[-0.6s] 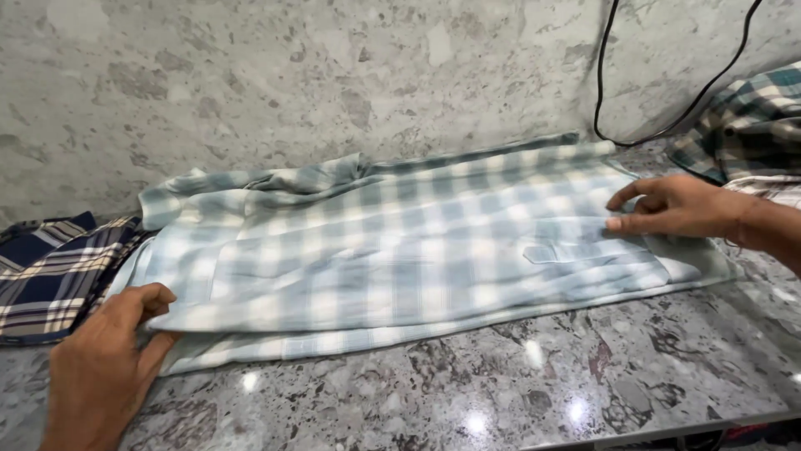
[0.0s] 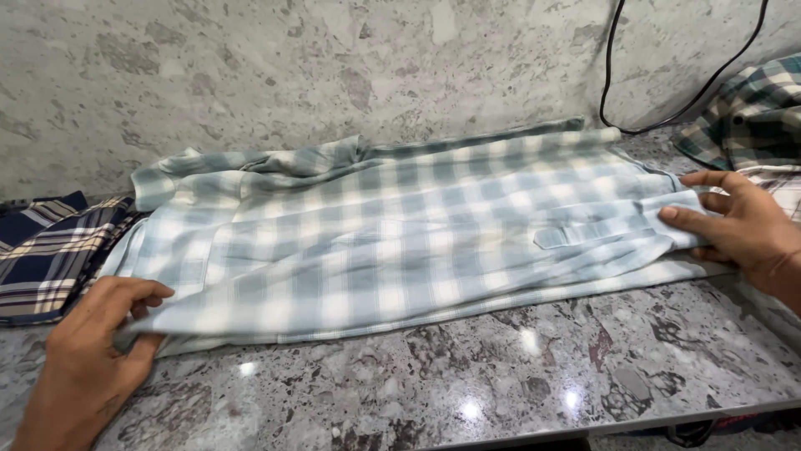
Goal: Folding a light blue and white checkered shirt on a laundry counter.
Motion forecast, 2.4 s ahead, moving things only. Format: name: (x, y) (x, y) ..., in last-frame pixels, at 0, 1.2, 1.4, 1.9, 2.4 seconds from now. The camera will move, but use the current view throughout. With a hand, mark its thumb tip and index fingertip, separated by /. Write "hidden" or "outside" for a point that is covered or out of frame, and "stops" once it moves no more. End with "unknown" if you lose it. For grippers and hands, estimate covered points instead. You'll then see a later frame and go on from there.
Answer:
left hand: (160, 337)/(163, 299) (155, 348)/(171, 334) (142, 354)/(163, 336) (196, 308)/(179, 321) (189, 303)/(171, 315)
right hand: (669, 211)/(691, 186) (571, 267)/(566, 214) (569, 270)/(565, 211) (397, 264)/(382, 240) (362, 243)/(365, 226)

